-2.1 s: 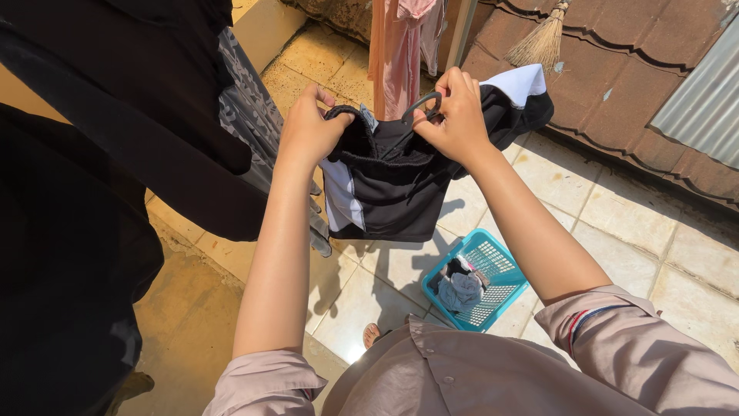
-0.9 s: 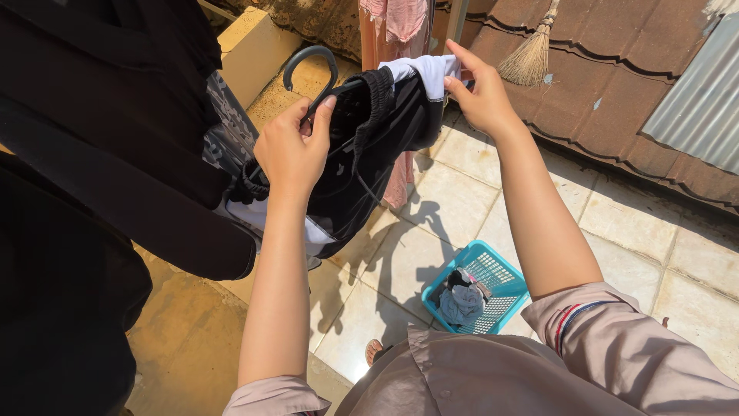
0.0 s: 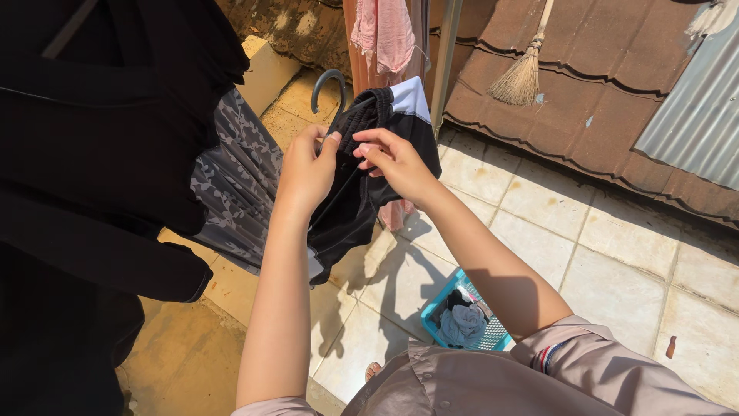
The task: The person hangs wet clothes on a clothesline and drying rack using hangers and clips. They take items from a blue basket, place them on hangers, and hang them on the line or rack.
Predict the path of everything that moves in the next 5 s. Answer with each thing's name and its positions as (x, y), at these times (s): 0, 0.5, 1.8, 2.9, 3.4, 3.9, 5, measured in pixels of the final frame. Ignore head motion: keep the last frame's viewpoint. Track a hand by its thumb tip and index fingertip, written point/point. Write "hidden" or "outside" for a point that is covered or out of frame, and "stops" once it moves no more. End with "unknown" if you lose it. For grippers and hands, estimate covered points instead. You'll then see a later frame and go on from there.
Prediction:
black shorts with white side panels: (356, 191) (314, 219) (271, 78) stops
black plastic hanger: (335, 120) (287, 87) outside hidden hidden hidden hidden
pale pink underwear: (464, 324) hidden hidden (458, 333) (456, 330) (456, 335) (520, 196)
left hand: (337, 132)/(335, 137) (302, 111)/(282, 76) outside (466, 330)/(469, 316) (460, 328)/(460, 328) (453, 323)/(460, 315) (551, 150)/(545, 148)
right hand: (364, 146)/(354, 137) (291, 102)/(280, 102) outside (468, 327)/(470, 322) (470, 323)/(465, 319) (463, 319)/(459, 317) (551, 156)/(568, 147)

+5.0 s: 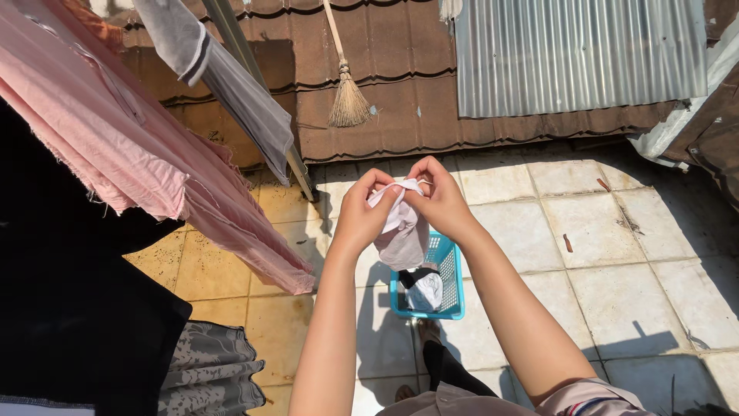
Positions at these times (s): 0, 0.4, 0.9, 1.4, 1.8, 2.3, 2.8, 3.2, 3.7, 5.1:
pale pink underwear: (401, 225) (356, 193) (304, 152) (330, 383) outside outside hidden hidden hidden hidden
left hand: (399, 190)/(393, 188) (321, 146)/(319, 147) (259, 138)/(273, 159) outside outside outside unknown
right hand: (402, 192)/(410, 177) (332, 154)/(327, 141) (267, 128)/(273, 135) (242, 339)/(257, 382) outside unknown

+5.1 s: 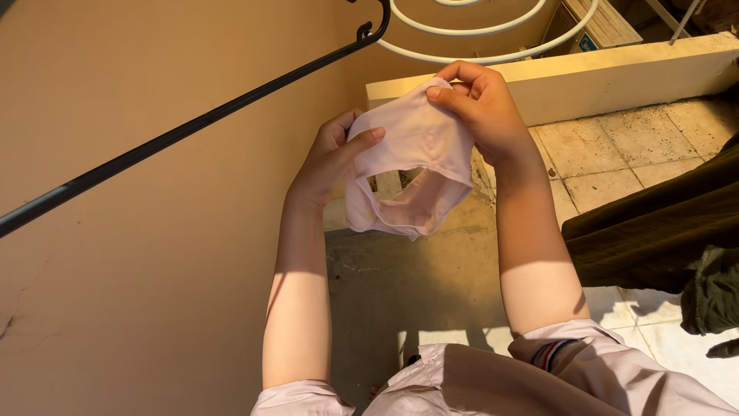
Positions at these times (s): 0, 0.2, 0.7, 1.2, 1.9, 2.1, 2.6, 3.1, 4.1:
pale pink underwear: (410, 153) (416, 139) (352, 59) (399, 80) (451, 85) (473, 87) (475, 96) (489, 96) (487, 111)
white spiral drying hanger: (476, 17) (476, 17) (476, 17) outside outside outside outside outside (476, 1)
left hand: (379, 130)/(377, 133) (362, 93)/(365, 98) (342, 16)/(342, 10) (376, 41)/(375, 40) (413, 72)/(413, 60) (383, 54)/(389, 45) (437, 59)/(428, 58) (486, 40)/(470, 49) (465, 63)/(464, 53)
right hand: (432, 90)/(433, 85) (415, 90)/(414, 91) (376, 6)/(368, 6) (408, 13)/(403, 15) (487, 27)/(482, 29) (499, 21)/(496, 21) (516, 38)/(517, 38) (533, 34)/(543, 31) (555, 44)/(565, 38)

